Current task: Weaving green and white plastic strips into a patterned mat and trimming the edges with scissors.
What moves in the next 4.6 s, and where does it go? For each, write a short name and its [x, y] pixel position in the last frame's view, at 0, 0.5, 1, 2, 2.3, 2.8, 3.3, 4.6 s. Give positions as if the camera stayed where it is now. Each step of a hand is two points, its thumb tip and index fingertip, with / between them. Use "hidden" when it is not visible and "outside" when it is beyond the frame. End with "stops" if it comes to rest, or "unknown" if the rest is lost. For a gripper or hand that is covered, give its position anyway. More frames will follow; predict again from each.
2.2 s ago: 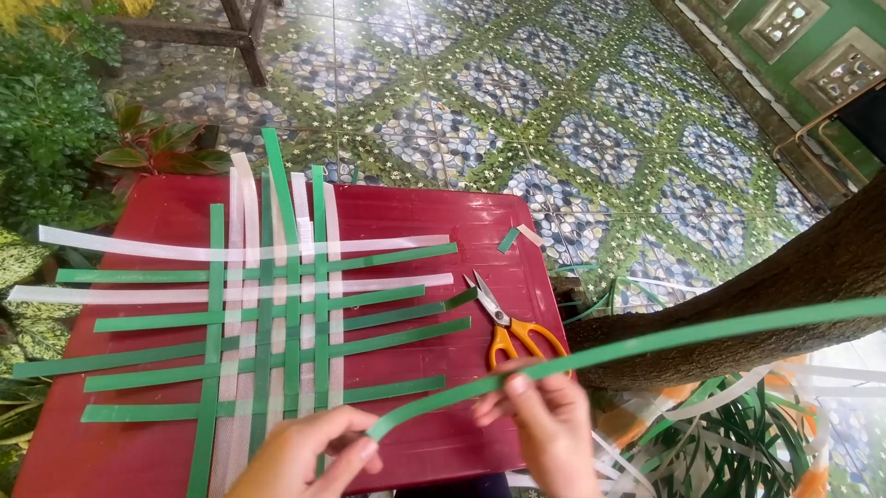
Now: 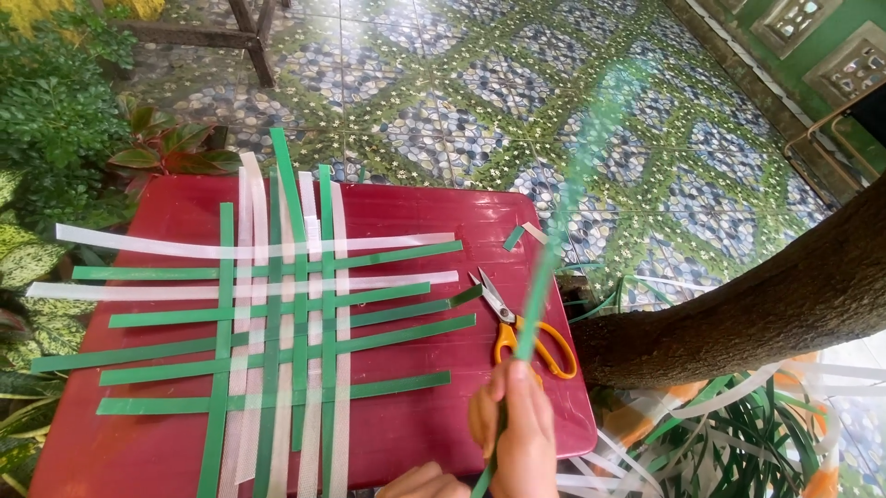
green plastic strip: [533, 318] [445, 340] [406, 341] [492, 295] [459, 323] [459, 311] [444, 319] [433, 327]
woven green and white mat: [281, 321] [281, 321] [281, 321] [281, 321] [278, 324] [288, 331] [299, 357] [294, 357]
right hand: [506, 364]/[486, 405] [439, 365]/[432, 402] [392, 380]/[402, 355] [488, 354]/[450, 371] [459, 361]/[462, 327] [458, 347]/[464, 304] [442, 339]/[451, 300] [431, 350]/[427, 302]

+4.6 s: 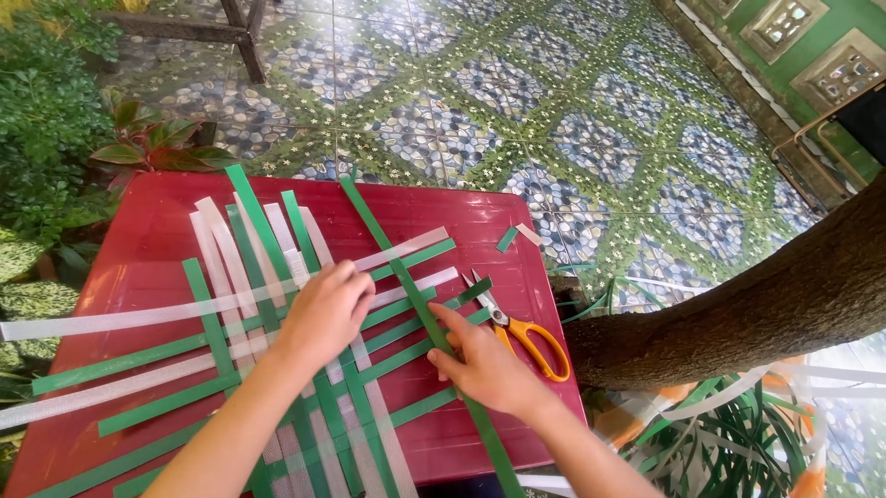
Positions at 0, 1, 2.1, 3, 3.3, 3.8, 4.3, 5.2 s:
green plastic strip: [432, 329] [471, 273] [478, 272] [463, 304] [452, 317] [473, 313] [478, 294] [484, 283]
left hand: [372, 302]/[368, 294] [374, 309]/[369, 306] [372, 320]/[371, 307] [376, 319]/[372, 309] [375, 318]/[373, 308] [384, 326]/[382, 305] [394, 354]/[379, 335] [388, 357]/[375, 347]
right hand: [430, 353]/[426, 304] [503, 290]/[478, 271] [511, 285]/[482, 266] [479, 336]/[467, 290] [469, 354]/[465, 326] [505, 335]/[499, 323] [513, 312]/[510, 308] [518, 293]/[507, 290]

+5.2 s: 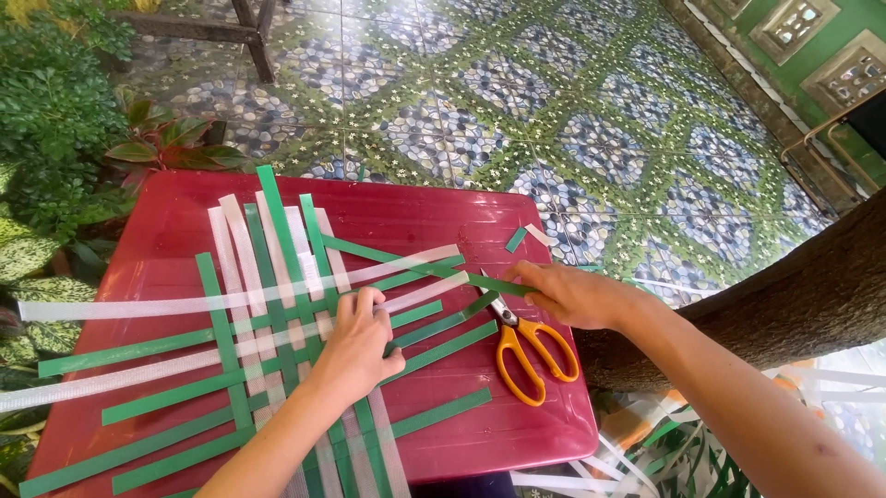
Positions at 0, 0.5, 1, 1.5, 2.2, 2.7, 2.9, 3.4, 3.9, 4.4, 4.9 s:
green plastic strip: [491, 284] [493, 278] [480, 303] [469, 319] [473, 318] [468, 321] [456, 328] [442, 328] [433, 330] [390, 342] [383, 342]
left hand: [395, 357]/[382, 347] [393, 354]/[381, 346] [393, 354]/[382, 347] [395, 353]/[383, 343] [406, 351]/[386, 340] [406, 349]/[387, 337] [407, 350]/[388, 335] [410, 346]/[386, 329] [393, 434]/[346, 325] [395, 425]/[345, 324] [395, 427]/[351, 327]
right hand: [525, 294]/[514, 291] [530, 285]/[511, 279] [517, 320]/[502, 313] [505, 338]/[488, 324] [512, 346]/[494, 320] [506, 343]/[490, 324] [492, 363]/[474, 332] [510, 389]/[505, 370] [505, 438]/[490, 396] [430, 473]/[433, 423] [420, 478]/[422, 432]

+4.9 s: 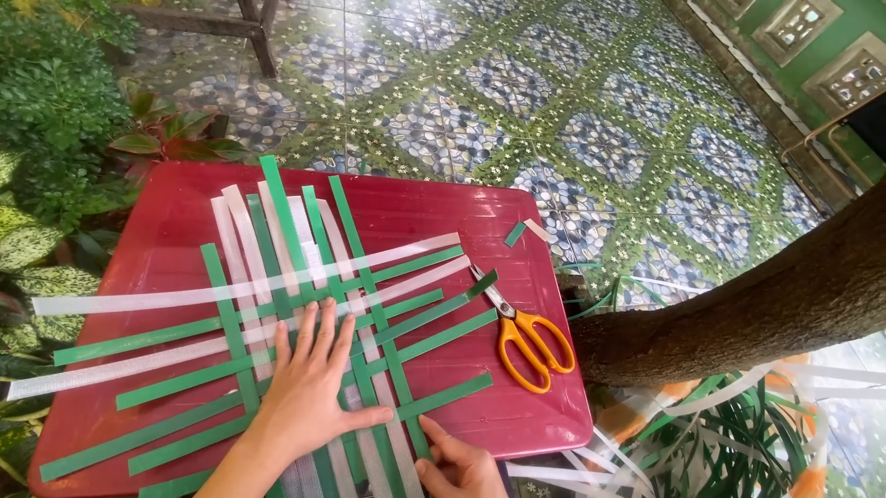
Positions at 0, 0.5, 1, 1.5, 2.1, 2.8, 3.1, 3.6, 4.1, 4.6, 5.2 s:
green plastic strip: [383, 332] [384, 341] [389, 347] [389, 345] [387, 351] [385, 355] [384, 346] [387, 345] [383, 344] [385, 340] [388, 337]
woven green and white mat: [300, 342] [303, 343] [313, 347] [316, 344] [315, 343] [314, 345] [311, 343] [319, 340] stops
left hand: [395, 414]/[353, 314] [396, 419]/[355, 313] [395, 414]/[363, 316] [394, 410]/[357, 313] [396, 423]/[362, 319] [393, 423]/[362, 319] [378, 385]/[354, 319] [324, 416]/[321, 377] [273, 476]/[285, 375] [286, 460]/[289, 364] [286, 439]/[294, 358]
right hand: [418, 464]/[420, 420] [415, 473]/[418, 430] [434, 388]/[423, 376] [408, 315]/[396, 323] [387, 327]/[384, 345] [375, 329]/[378, 322] [378, 354]/[382, 319] [447, 406]/[439, 390] [417, 442]/[392, 350] [407, 417]/[395, 349] [408, 399]/[400, 330]

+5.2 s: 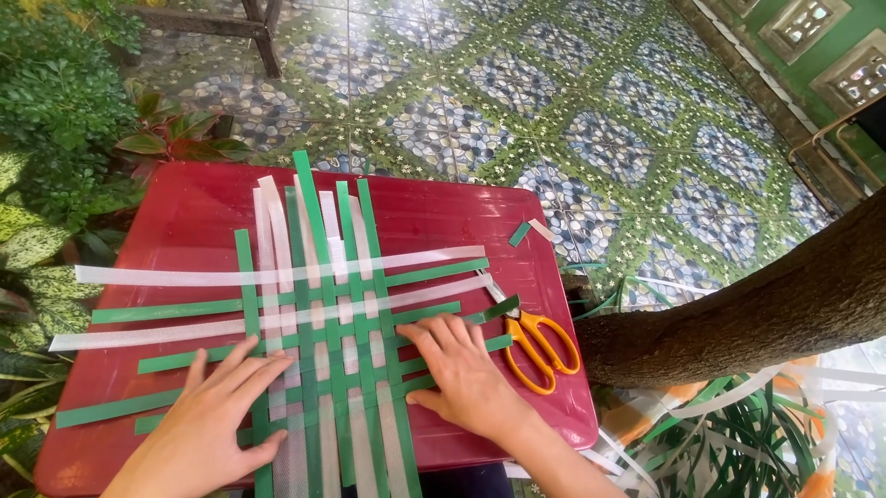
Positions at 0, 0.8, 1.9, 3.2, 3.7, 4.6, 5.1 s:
green plastic strip: [389, 336] [388, 335] [391, 339] [375, 360] [264, 403] [240, 386] [240, 383]
woven green and white mat: [321, 336] [323, 333] [326, 333] [310, 332] [296, 338] [287, 325] [287, 323]
left hand: [286, 437]/[295, 357] [288, 425]/[283, 342] [267, 281]/[253, 272] [363, 432]/[359, 356] [287, 439]/[275, 366] [339, 417]/[320, 350] [339, 418]/[321, 348]
right hand: [409, 399]/[401, 329] [409, 393]/[394, 324] [352, 290]/[384, 251] [382, 311]/[387, 275] [383, 371]/[385, 333] [326, 294]/[328, 255] [320, 295]/[334, 259]

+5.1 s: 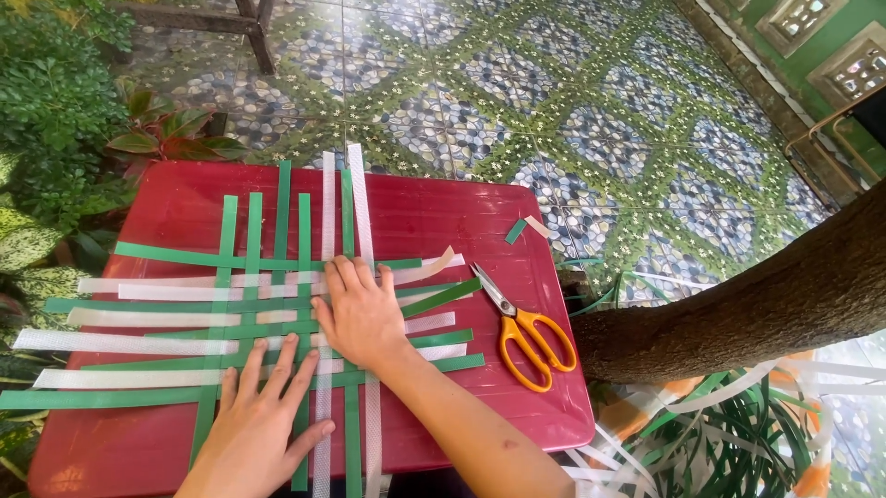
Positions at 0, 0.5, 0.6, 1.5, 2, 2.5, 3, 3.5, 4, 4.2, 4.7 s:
white plastic strip: hidden hidden hidden hidden hidden [631, 411] [569, 426] [371, 380] [345, 374] [325, 443] [272, 445]
left hand: [335, 423]/[315, 353] [337, 424]/[316, 353] [337, 424]/[316, 353] [330, 420]/[312, 349] [333, 418]/[316, 344] [333, 419]/[315, 345] [432, 471]/[405, 349] [252, 412]/[229, 419] [166, 424]/[144, 458] [225, 455]/[209, 469] [353, 454]/[395, 404]
right hand: [313, 300]/[327, 262] [308, 303]/[302, 268] [308, 302]/[303, 273] [500, 464]/[473, 455] [545, 462]/[573, 431] [639, 431]/[629, 440] [572, 435]/[593, 442] [563, 391]/[589, 399] [615, 372]/[615, 371] [567, 396]/[560, 404] [540, 413]/[508, 399]

